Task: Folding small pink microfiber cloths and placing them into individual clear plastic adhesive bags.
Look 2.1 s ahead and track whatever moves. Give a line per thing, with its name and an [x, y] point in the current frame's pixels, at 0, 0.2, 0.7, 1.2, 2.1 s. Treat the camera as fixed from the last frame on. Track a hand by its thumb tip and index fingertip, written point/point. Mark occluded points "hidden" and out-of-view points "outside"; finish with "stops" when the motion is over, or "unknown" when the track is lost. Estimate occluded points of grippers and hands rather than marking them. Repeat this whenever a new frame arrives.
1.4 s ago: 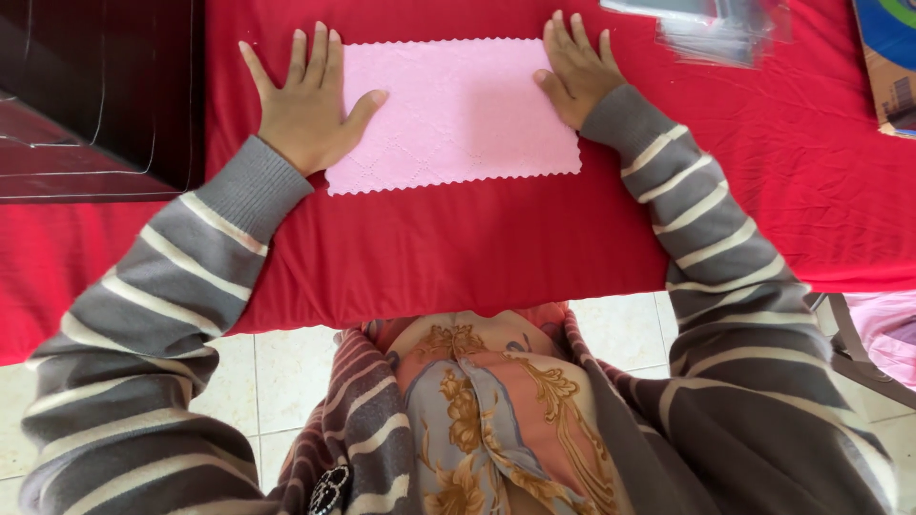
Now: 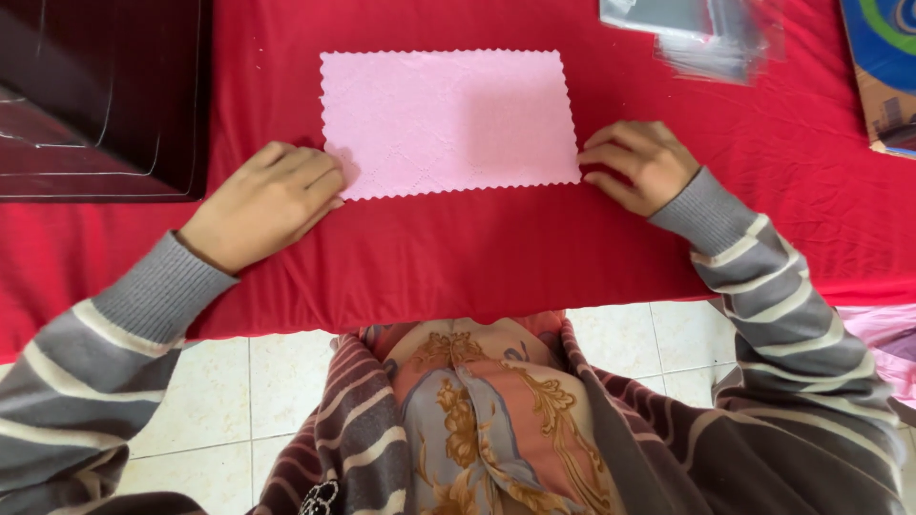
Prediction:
pink microfiber cloth: [449, 123] [451, 125] [453, 89] [478, 126] [453, 132]
left hand: [341, 203]/[338, 180] [339, 198]/[337, 187] [309, 112]/[303, 106] [304, 5]/[294, 23] [452, 98]/[447, 53]
right hand: [584, 177]/[581, 163] [573, 184]/[578, 178] [618, 120]/[614, 126] [653, 39]/[636, 39] [470, 103]/[463, 57]

